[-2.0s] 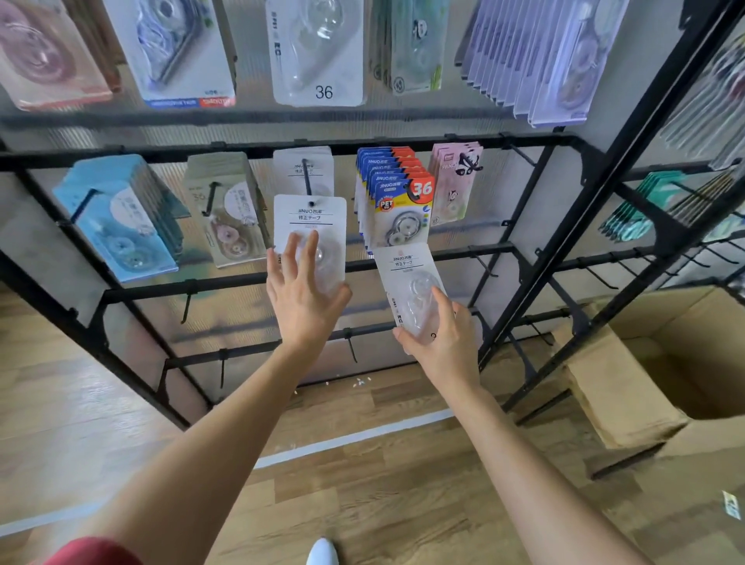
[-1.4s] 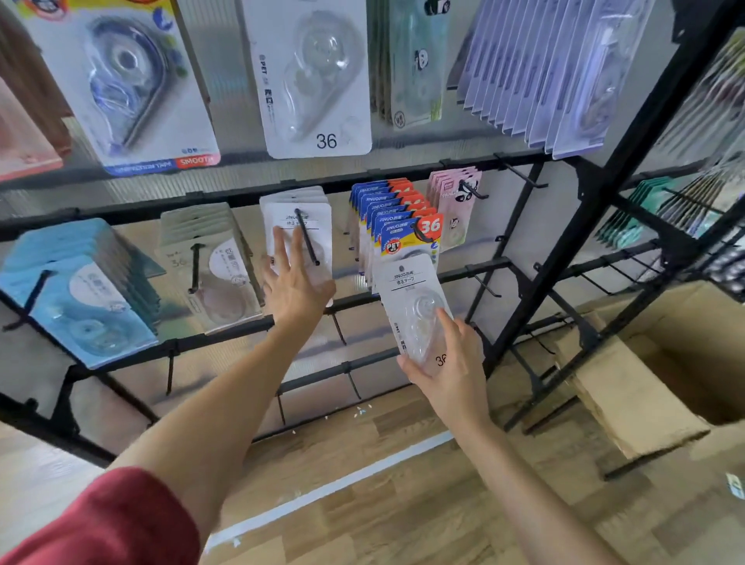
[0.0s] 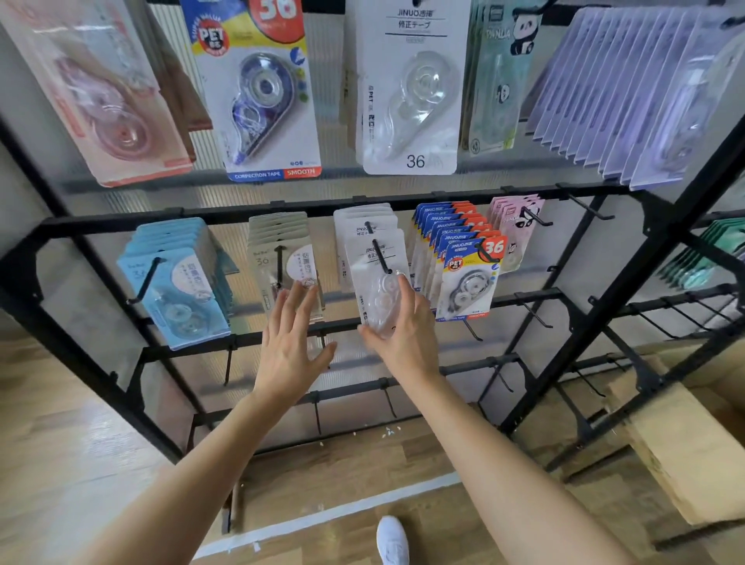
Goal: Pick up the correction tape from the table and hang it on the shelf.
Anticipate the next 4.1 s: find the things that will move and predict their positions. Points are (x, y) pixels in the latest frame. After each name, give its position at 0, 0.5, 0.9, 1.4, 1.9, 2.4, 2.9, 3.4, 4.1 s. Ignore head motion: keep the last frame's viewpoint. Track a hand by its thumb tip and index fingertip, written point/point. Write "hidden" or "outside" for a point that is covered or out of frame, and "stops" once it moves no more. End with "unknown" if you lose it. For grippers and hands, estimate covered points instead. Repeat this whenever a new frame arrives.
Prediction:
white correction tape pack: (382, 283) (369, 265) (369, 255) stops
left hand: (334, 342)/(311, 282) (331, 341)/(308, 284) (338, 399)/(312, 344) (353, 539)/(313, 480) outside unknown
right hand: (358, 325)/(401, 276) (355, 300)/(384, 257) (366, 371)/(384, 323) (413, 533)/(417, 457) outside unknown

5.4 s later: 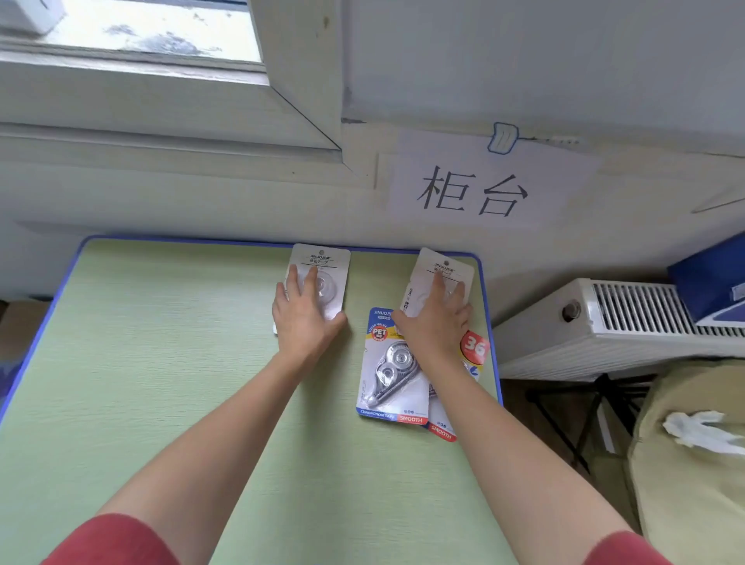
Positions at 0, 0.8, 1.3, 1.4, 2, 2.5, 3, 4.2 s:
white correction tape pack: (314, 289) (310, 387) outside outside hidden hidden hidden hidden
white correction tape pack: (435, 291) (443, 458) outside outside hidden hidden hidden hidden
left hand: (338, 311)/(309, 267) (330, 427)/(333, 346) outside outside unknown
right hand: (396, 308)/(441, 270) (381, 464)/(461, 437) outside outside unknown

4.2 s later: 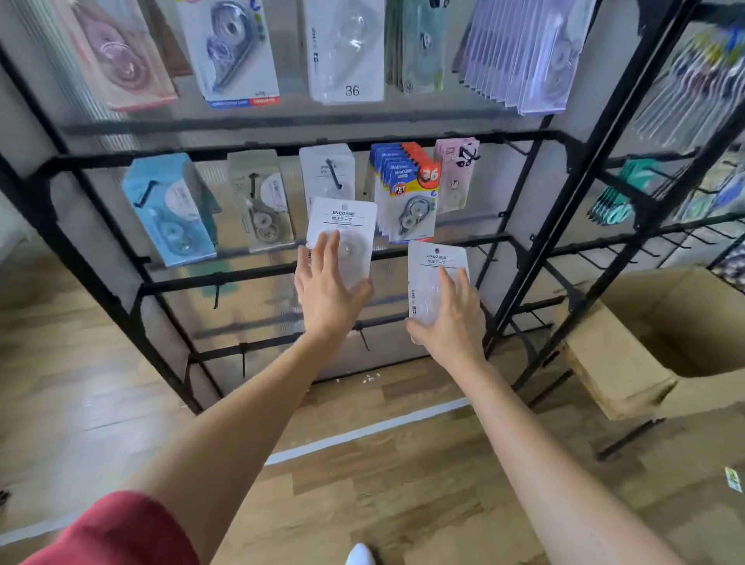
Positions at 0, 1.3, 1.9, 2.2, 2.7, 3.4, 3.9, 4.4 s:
white correction tape pack: (338, 249) (342, 180) (335, 168) (335, 168) (335, 168) hidden hidden hidden
white correction tape pack: (438, 290) (410, 227) (391, 227) (359, 225) (346, 222) (336, 201) stops
left hand: (364, 280)/(332, 229) (356, 225)/(322, 186) (336, 243)/(314, 201) (322, 256)/(296, 221) (314, 265)/(291, 231) (309, 256)/(292, 226) (307, 291)/(295, 261) (321, 379)/(301, 340)
right hand: (407, 318)/(443, 266) (390, 254)/(409, 215) (370, 259)/(393, 214) (339, 265)/(358, 210) (327, 266)/(346, 208) (321, 236)/(331, 183) (339, 294)/(343, 243) (374, 385)/(372, 331)

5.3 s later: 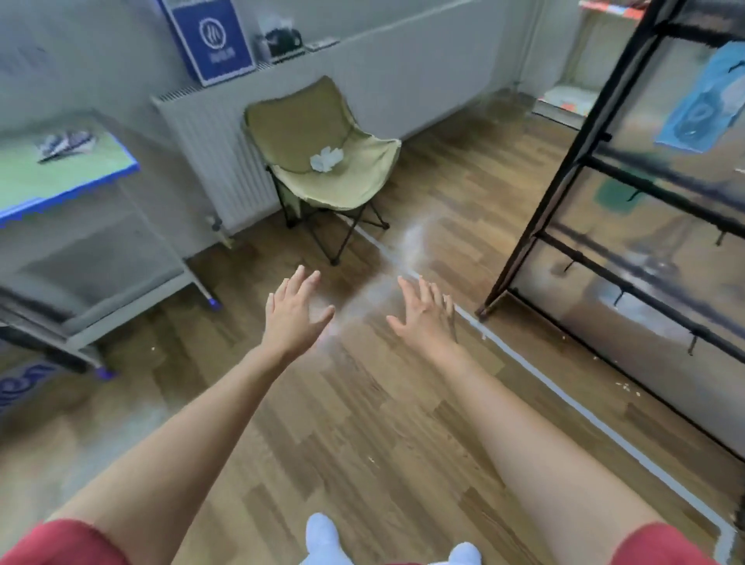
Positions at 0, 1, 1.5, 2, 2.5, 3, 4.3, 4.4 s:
blue and red correction tape pack: (55, 148) (55, 148) (55, 148) (55, 148) (52, 149) (56, 157) outside outside
left hand: (331, 304)/(315, 269) (26, 223)/outside (29, 174)/(3, 164) (27, 137)/(9, 129) (64, 135)/(37, 133) (70, 144)/(46, 139) outside outside
right hand: (390, 312)/(402, 273) (95, 202)/(94, 174) (79, 156)/(80, 133) (60, 126)/(64, 108) (71, 119)/(77, 105) (71, 120)/(71, 107) (45, 154)/(59, 134) (46, 154)/(59, 135)

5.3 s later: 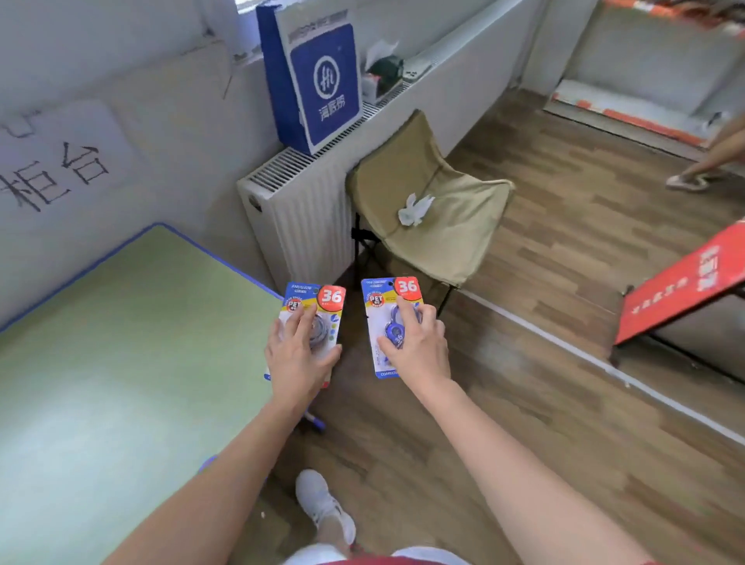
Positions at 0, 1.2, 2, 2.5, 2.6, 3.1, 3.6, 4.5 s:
blue and red correction tape pack: (307, 333) outside outside outside outside outside outside outside
blue and red correction tape pack: (395, 326) outside outside outside outside outside outside outside
left hand: (339, 344)/(311, 307) outside outside outside outside outside outside outside
right hand: (381, 334)/(401, 297) outside outside outside outside outside outside outside

